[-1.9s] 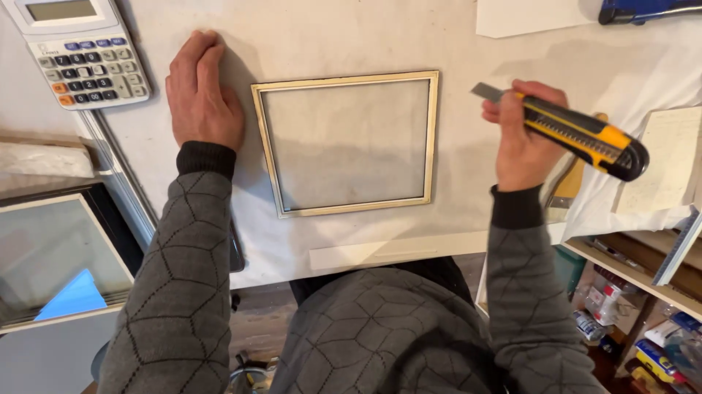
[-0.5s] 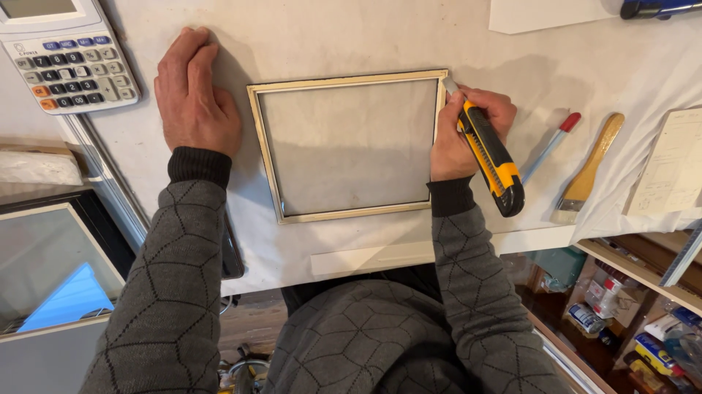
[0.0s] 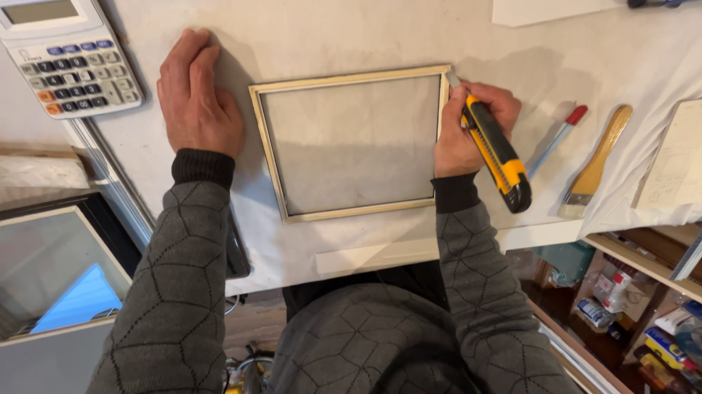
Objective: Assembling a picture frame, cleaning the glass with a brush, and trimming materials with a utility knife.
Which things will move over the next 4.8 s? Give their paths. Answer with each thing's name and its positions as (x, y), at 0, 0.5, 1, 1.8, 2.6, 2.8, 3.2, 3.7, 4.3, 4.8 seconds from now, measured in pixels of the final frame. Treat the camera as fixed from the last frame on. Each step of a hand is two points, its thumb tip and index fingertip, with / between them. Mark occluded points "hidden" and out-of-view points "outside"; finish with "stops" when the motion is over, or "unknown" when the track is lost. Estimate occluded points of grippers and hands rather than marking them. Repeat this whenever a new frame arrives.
yellow and black utility knife: (494, 146) (511, 138) (509, 142) (508, 146) (505, 144) (503, 144) (497, 146) (489, 148) stops
left hand: (205, 94)/(216, 54) (213, 98)/(218, 62) (221, 89)/(232, 52) (431, 78)/(445, 54) (430, 76)/(445, 48) (430, 76)/(444, 48) (428, 77)/(442, 47) stops

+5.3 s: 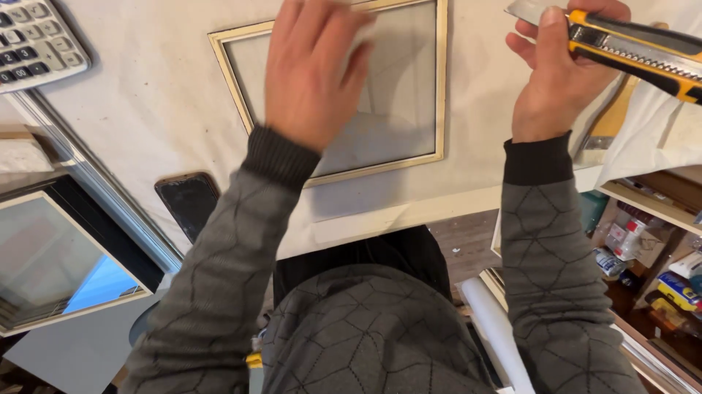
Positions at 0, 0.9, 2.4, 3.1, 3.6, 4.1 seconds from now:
yellow and black utility knife: (625, 46) (545, 66) (511, 86) (508, 83) (501, 82) (498, 83)
left hand: (365, 51)/(360, 28) (280, 223)/(270, 211) (391, 21)/outside outside stops
right hand: (554, 19)/(581, 7) (508, 73)/(516, 65) (464, 37)/(484, 30) (455, 30)/(480, 27) (453, 27)/(474, 25) (455, 29)/(472, 27)

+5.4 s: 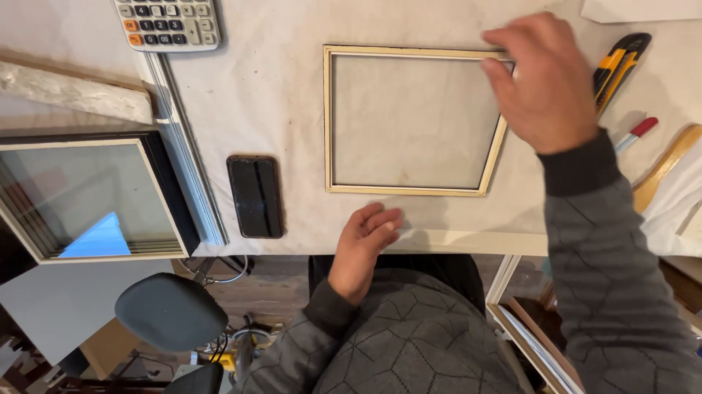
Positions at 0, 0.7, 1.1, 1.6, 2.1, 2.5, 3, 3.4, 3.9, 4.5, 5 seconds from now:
yellow and black utility knife: (616, 71) (616, 71) (547, 137) (526, 151) (503, 166) (481, 180) (422, 164) (417, 162) (442, 164) (449, 169) (472, 163)
light wooden picture frame with glass: (417, 120) (388, 108) (353, 145) stops
left hand: (385, 224)/(382, 205) (316, 106)/(293, 69) (360, 191)/(364, 180) (383, 219)/(400, 198) (381, 216)/(392, 201) (382, 214)/(389, 202) (383, 213)/(386, 204) (384, 212)/(385, 204) (383, 212)/(384, 205) (384, 211)/(384, 199) (383, 217)/(387, 208)
right hand: (498, 66)/(499, 45) (461, 148)/(462, 138) (546, 147)/(557, 137) unknown

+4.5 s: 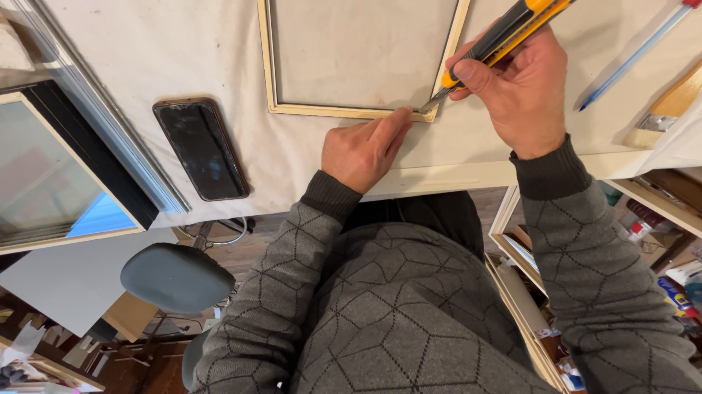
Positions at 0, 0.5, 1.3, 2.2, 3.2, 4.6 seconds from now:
yellow and black utility knife: (502, 39) (540, 20) (611, 12) (571, 77) (446, 216) (432, 215)
thin cream spacer strip: (351, 112) (355, 113) (373, 135) (339, 180) (339, 187) (339, 181)
left hand: (407, 127)/(407, 109) (406, 134)/(411, 119) (386, 170)/(411, 144) (348, 179)/(349, 170) (370, 193)/(389, 180) (372, 189)/(391, 177)
right hand: (459, 63)/(480, 46) (485, 54)/(497, 44) (576, 27)/(577, 18) (560, 80)/(555, 84) (432, 217)/(451, 187) (415, 216)/(433, 192)

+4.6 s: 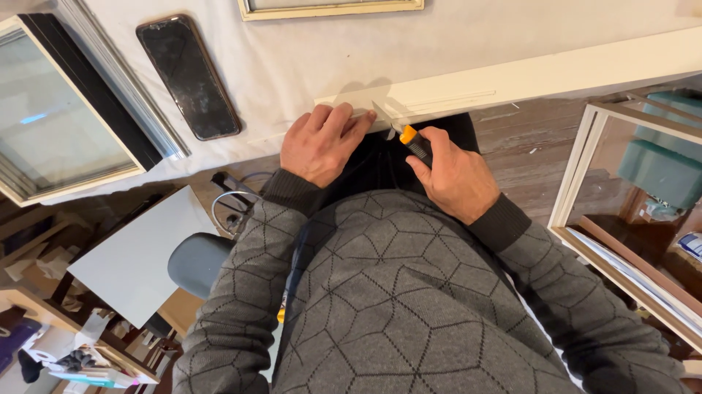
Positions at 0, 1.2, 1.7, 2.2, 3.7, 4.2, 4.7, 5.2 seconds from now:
yellow and black utility knife: (419, 147) (410, 150) (408, 149) (408, 148) (473, 129) (520, 26) stops
thin cream spacer strip: (318, 124) (311, 120) (311, 119) (310, 120) (311, 119) (330, 86) (348, 37) (358, 39)
left hand: (353, 129)/(371, 111) (345, 125)/(363, 107) (344, 125)/(362, 108) (345, 126)/(362, 108) (338, 127)/(357, 104) (361, 102)/(370, 73) (371, 74)/(377, 35) (276, 89)/(247, 67)
right hand: (409, 162)/(426, 131) (406, 160)/(422, 131) (407, 161)/(422, 133) (411, 160)/(427, 137) (468, 132)/(490, 106) (458, 63)/(470, 34) (440, 36)/(445, 35) (439, 25)/(443, 27)

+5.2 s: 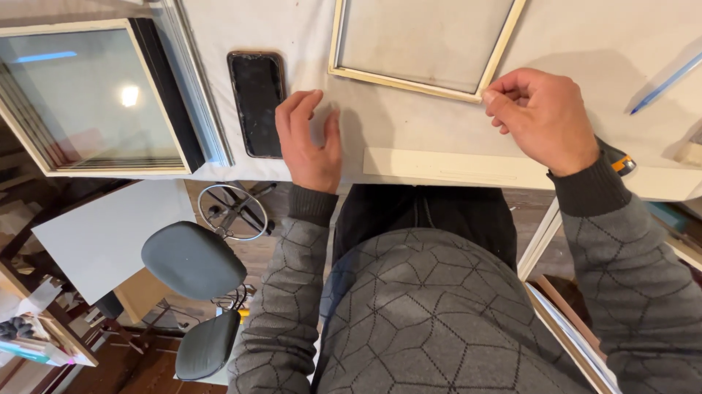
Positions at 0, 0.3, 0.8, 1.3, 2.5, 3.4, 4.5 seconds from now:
yellow and black utility knife: (609, 155) (609, 155) (609, 155) (609, 155) (583, 123) outside outside
light wooden picture frame with glass: (426, 31) (426, 31) (426, 31) (426, 31) (426, 31) outside outside
left hand: (333, 115)/(317, 93) (331, 118)/(320, 97) (318, 91)/(316, 59) (324, 87)/(339, 59) (321, 84)/(335, 49) (428, 135)/(389, 107) (334, 21)/outside
right hand: (489, 96)/(489, 97) (480, 96)/(482, 96) (479, 94)/(482, 91) (530, 72)/(535, 69) (551, 122)/(566, 110) outside (531, 56)/(562, 4)

